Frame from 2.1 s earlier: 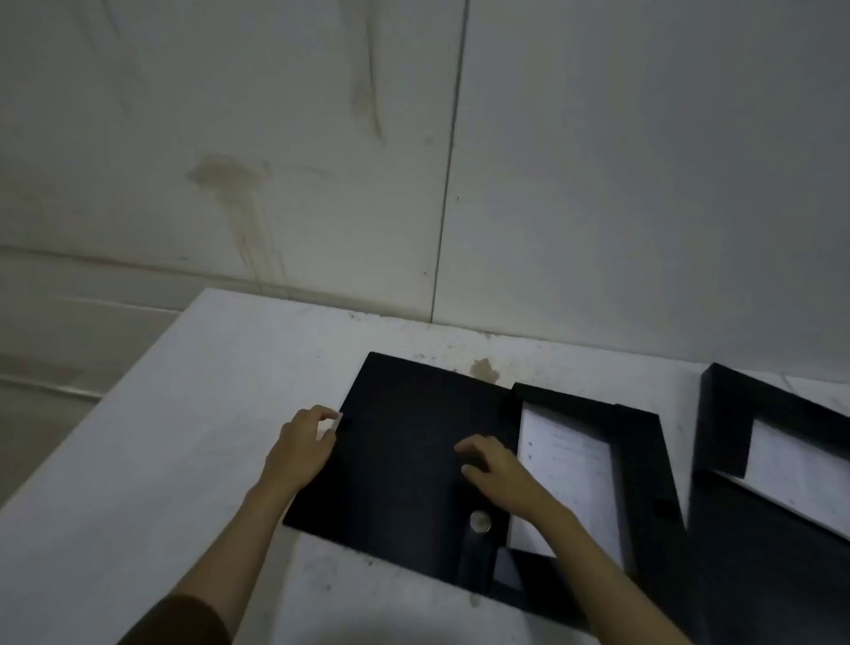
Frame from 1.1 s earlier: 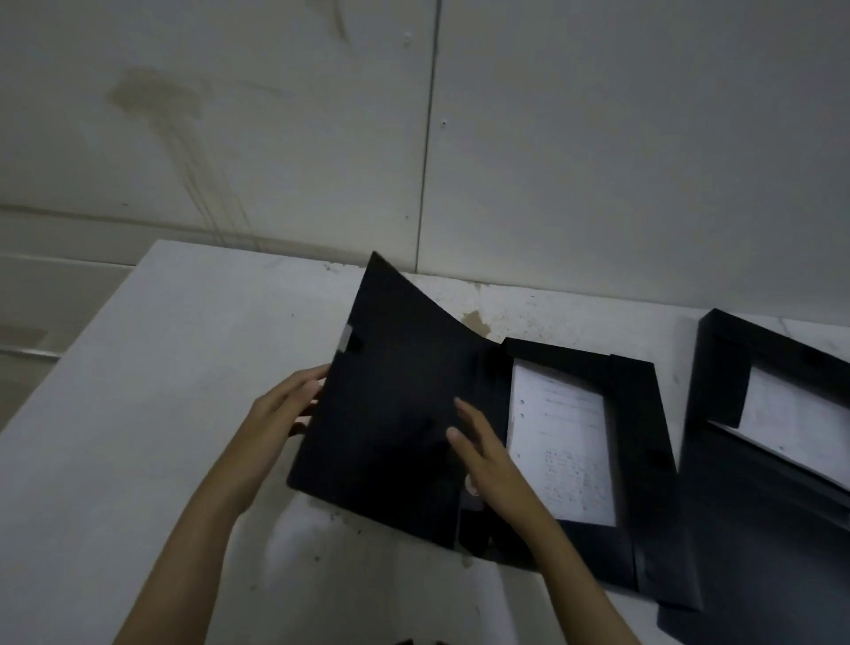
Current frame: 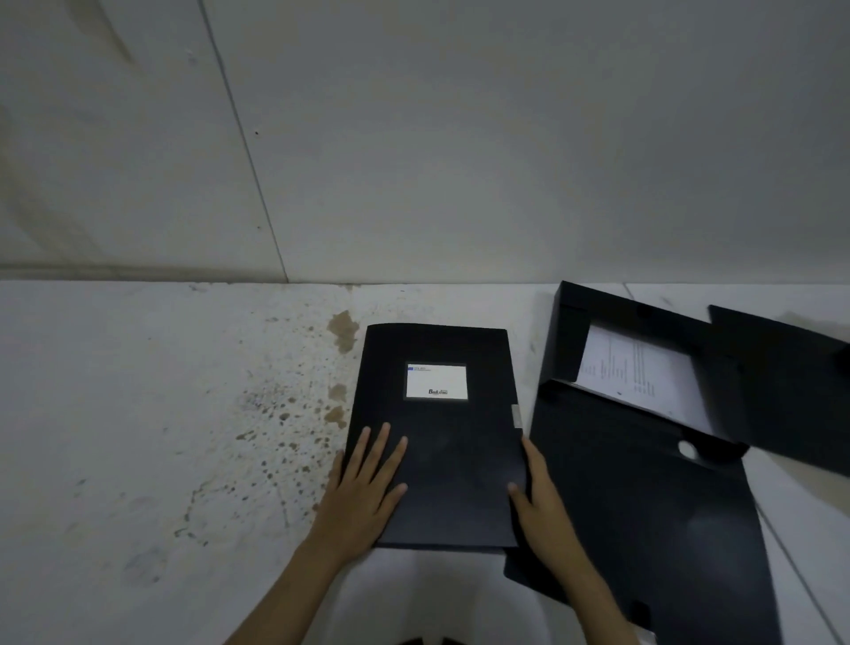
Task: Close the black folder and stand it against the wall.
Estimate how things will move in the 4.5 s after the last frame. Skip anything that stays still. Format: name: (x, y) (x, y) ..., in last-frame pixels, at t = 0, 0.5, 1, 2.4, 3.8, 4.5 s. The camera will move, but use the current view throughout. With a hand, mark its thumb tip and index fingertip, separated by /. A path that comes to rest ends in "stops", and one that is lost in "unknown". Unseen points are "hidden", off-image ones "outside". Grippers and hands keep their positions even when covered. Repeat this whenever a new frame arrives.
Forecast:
black box folder: (436, 436) (432, 437) (429, 437) outside outside outside
left hand: (405, 483)/(396, 431) (410, 483)/(396, 432) (385, 446)/(362, 419) outside outside outside
right hand: (512, 486)/(521, 434) (480, 460)/(510, 417) (480, 462)/(504, 415) outside outside outside

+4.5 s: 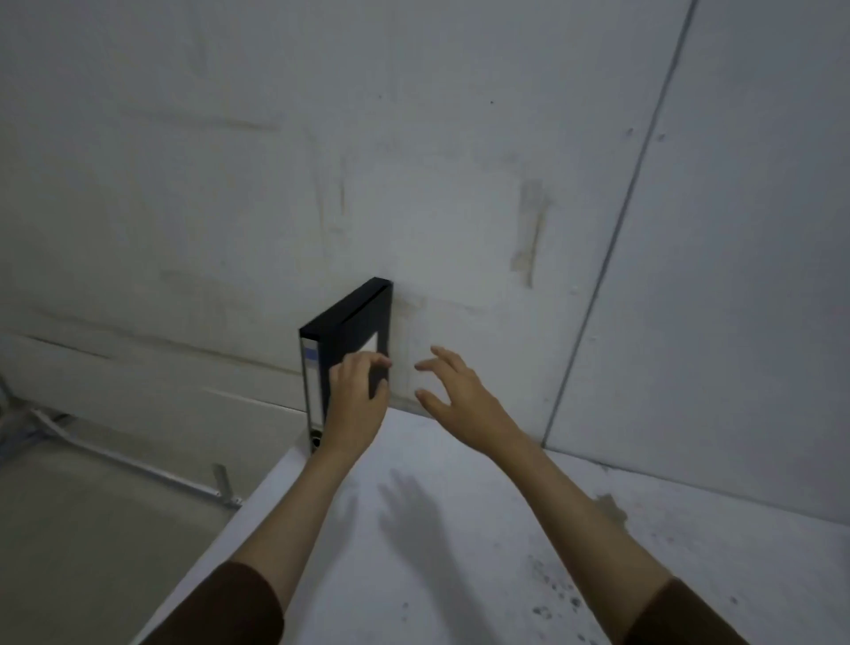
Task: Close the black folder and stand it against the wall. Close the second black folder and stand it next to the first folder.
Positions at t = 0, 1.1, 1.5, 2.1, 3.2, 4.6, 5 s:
left hand: (381, 384)/(388, 368) outside outside outside outside outside outside
right hand: (417, 390)/(417, 366) outside outside outside outside outside outside

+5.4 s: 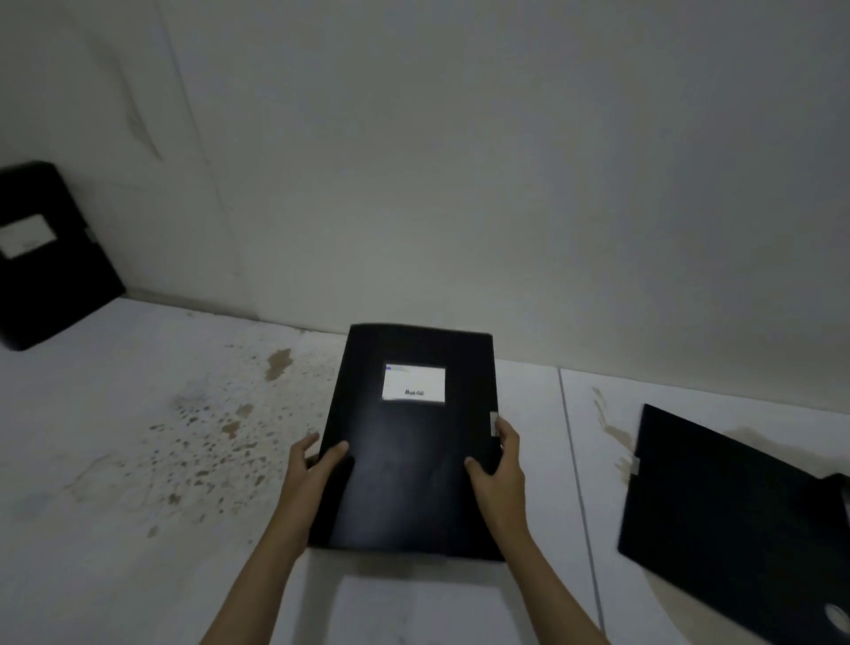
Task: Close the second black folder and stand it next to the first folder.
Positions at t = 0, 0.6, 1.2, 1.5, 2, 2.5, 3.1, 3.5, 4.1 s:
black box folder: (412, 439) (33, 339) outside outside outside outside outside outside outside
left hand: (346, 444)/(323, 433) outside outside outside outside outside outside (4, 275)/outside outside
right hand: (466, 460)/(494, 416) (144, 356)/(169, 302) outside outside outside outside outside outside outside

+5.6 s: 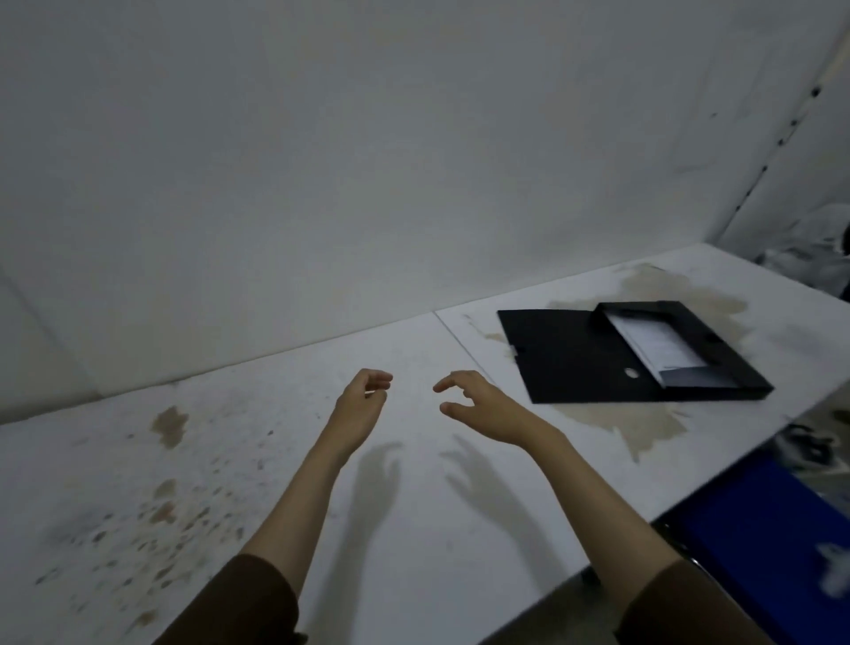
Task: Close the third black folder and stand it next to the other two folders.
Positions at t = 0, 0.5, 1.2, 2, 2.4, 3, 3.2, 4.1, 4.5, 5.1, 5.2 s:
black box folder: (631, 354) (631, 354) (647, 344) (634, 338) (593, 340) (591, 343) (575, 357) (560, 366) (551, 371) (295, 432) (185, 496)
left hand: (379, 390)/(392, 377) (469, 377)/(479, 370) (551, 393)/(536, 381) (537, 350)/(531, 338) (503, 336)/(498, 325) (610, 358)/(595, 336) (568, 389)/(548, 368) (560, 401)/(514, 378) (520, 384)/(485, 382) (180, 520)/(143, 532) (26, 629)/outside
right hand: (441, 403)/(433, 389) (543, 384)/(533, 376) (645, 390)/(640, 364) (641, 406)/(626, 388) (568, 429)/(545, 404) (594, 297)/(580, 293) (593, 341)/(587, 319) (584, 379)/(592, 357) (576, 384)/(583, 362) (359, 423)/(354, 382) (292, 448)/(289, 405)

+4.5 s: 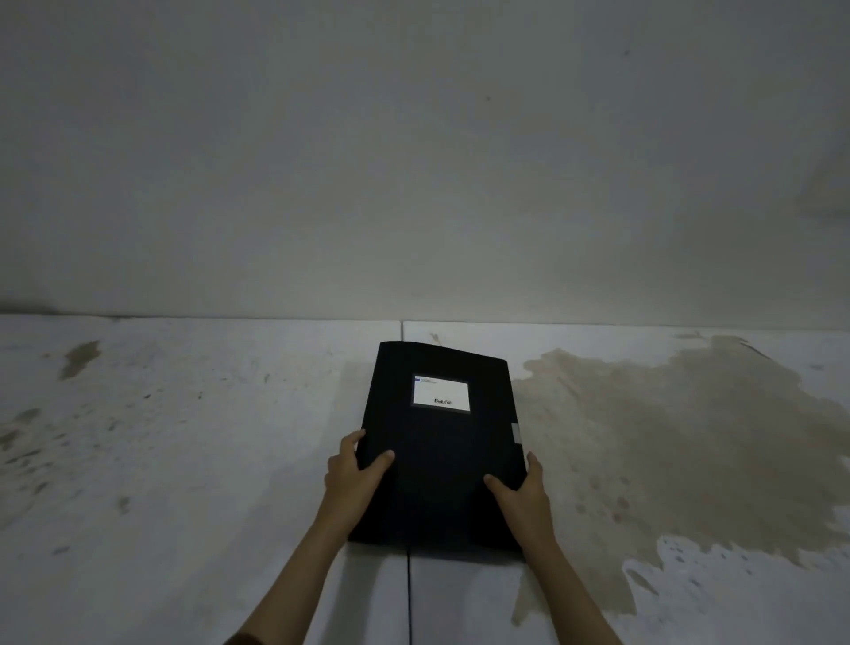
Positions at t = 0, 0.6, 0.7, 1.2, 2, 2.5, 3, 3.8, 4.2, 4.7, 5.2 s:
black box folder: (436, 446) outside outside hidden outside outside outside outside outside outside outside
left hand: (384, 447)/(356, 428) outside outside outside outside outside outside outside outside outside outside
right hand: (479, 476)/(517, 447) (56, 432)/(82, 380) outside outside outside outside outside outside outside outside outside

